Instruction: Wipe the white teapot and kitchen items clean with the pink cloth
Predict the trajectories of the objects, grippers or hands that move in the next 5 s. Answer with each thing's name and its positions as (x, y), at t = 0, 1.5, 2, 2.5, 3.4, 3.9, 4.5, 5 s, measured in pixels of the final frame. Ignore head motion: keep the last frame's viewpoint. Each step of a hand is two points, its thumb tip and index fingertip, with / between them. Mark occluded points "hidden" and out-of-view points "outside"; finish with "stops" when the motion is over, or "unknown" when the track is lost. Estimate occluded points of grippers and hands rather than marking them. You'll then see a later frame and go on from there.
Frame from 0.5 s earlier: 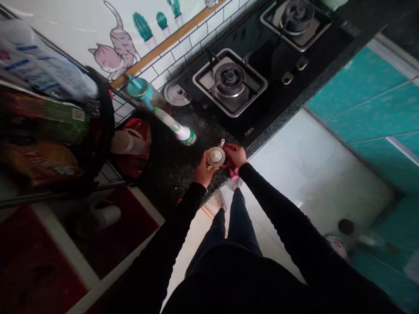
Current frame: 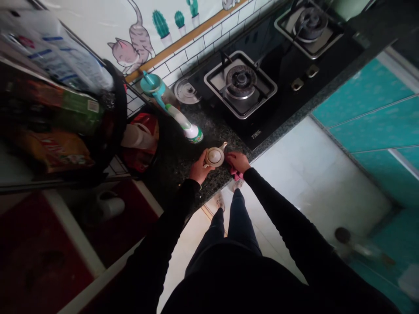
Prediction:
white teapot: (214, 159) hidden (222, 152) stops
white teapot lid: (214, 156) (222, 150) stops
pink cloth: (235, 173) (227, 168) (226, 171) (225, 171) (233, 160) (234, 164) (237, 166) (227, 156)
right hand: (228, 154)/(226, 153) (228, 164)/(224, 162) (227, 166)/(222, 164) (226, 167)/(221, 165) (227, 156)/(223, 147) (229, 162)/(223, 159) (242, 153)/(239, 157) (227, 147)/(229, 145)

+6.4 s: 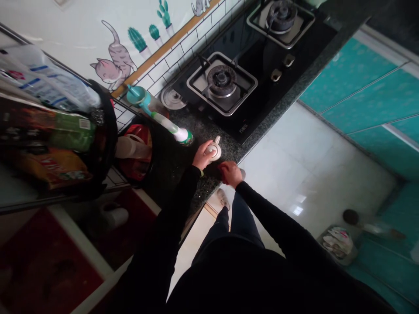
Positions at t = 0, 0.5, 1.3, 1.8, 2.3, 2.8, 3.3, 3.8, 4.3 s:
white teapot: (213, 153) (211, 154) (209, 154) (208, 155) (212, 155) (210, 153) (208, 154) (199, 153) (199, 153)
white teapot lid: (213, 151) (209, 152) (208, 152) (209, 153) (210, 153) (209, 152) (207, 153) (199, 152) (199, 152)
pink cloth: (222, 170) (220, 159) (217, 152) (209, 148) (217, 150) (218, 152) (229, 166) (227, 160) (218, 162)
left hand: (215, 151)/(212, 142) (213, 153)/(209, 147) (214, 156)/(199, 143) (217, 157)/(202, 143) (217, 157)/(202, 143) (215, 156)/(202, 142) (211, 155)/(201, 144) (220, 163)/(212, 152) (209, 154)/(213, 157)
right hand: (223, 166)/(220, 166) (218, 149)/(212, 146) (213, 146)/(209, 146) (209, 148)/(205, 150) (220, 152)/(214, 147) (216, 150)/(211, 145) (231, 161)/(227, 159) (228, 148)/(222, 148) (221, 164)/(220, 163)

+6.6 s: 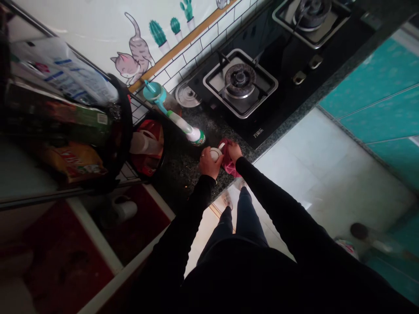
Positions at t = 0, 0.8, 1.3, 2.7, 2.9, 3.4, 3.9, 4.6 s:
left hand: (221, 155)/(211, 146) (219, 162)/(213, 147) (220, 161)/(213, 147) (220, 162)/(213, 147) (219, 164)/(213, 148) (220, 164)/(213, 147) (219, 163)/(210, 147) (218, 167)/(212, 150)

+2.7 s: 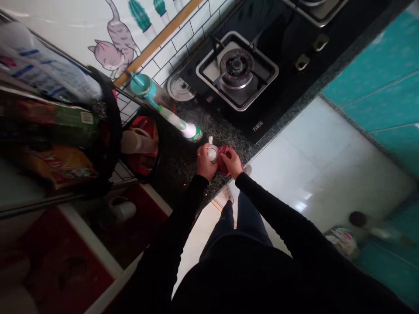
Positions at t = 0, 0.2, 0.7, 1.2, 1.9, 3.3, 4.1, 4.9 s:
left hand: (218, 159)/(210, 144) (218, 161)/(210, 144) (218, 161)/(210, 144) (217, 160)/(207, 143) (216, 164)/(209, 147) (219, 162)/(210, 145) (222, 158)/(208, 142) (219, 150)/(215, 142)
right hand: (219, 149)/(219, 149) (215, 147)/(216, 147) (215, 146)/(217, 146) (221, 156)/(223, 156) (211, 147)/(214, 148) (219, 151)/(220, 150) (226, 155)/(227, 153) (224, 150)/(233, 144)

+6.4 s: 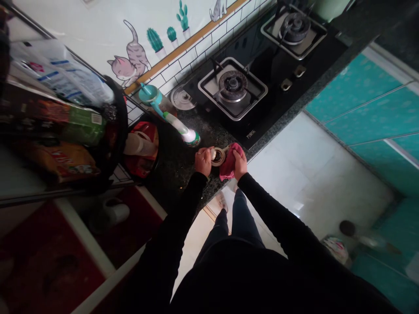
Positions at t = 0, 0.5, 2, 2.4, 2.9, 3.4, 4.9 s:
white teapot lid: (213, 154) (209, 153) (207, 168) (204, 171) (202, 184) (197, 184) (182, 194)
pink cloth: (229, 162) (224, 164) (227, 171) (217, 177) (217, 184) (213, 184) (201, 216)
left hand: (208, 149)/(213, 148) (204, 146)/(210, 149) (213, 170)/(213, 164) (211, 177)/(215, 171) (203, 185)/(207, 179) (200, 185)/(206, 182) (187, 197)/(193, 192)
right hand: (233, 151)/(232, 147) (226, 158)/(228, 151) (224, 165)/(223, 161) (213, 177)/(215, 175) (211, 186)/(215, 186) (205, 191)/(204, 182) (192, 198)/(192, 194)

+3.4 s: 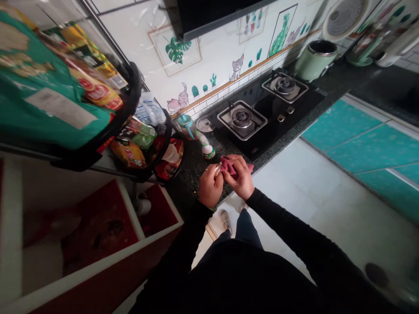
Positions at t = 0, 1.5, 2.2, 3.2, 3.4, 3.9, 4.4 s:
white teapot lid: (217, 170) (209, 173) (214, 167) (217, 166) (217, 168) (214, 168) (217, 181)
pink cloth: (229, 167) (221, 185) (221, 187) (232, 173) (232, 170) (226, 181) (230, 175)
left hand: (220, 171)/(223, 170) (212, 175)/(215, 173) (213, 167)/(214, 164) (221, 167)/(222, 166) (222, 168)/(222, 170) (216, 164)/(217, 165) (220, 177)/(224, 175)
right hand: (223, 171)/(223, 166) (217, 171)/(216, 171) (222, 172)/(223, 172) (227, 166)/(228, 167) (226, 164)/(228, 165) (221, 169)/(225, 173) (236, 157)/(227, 166)

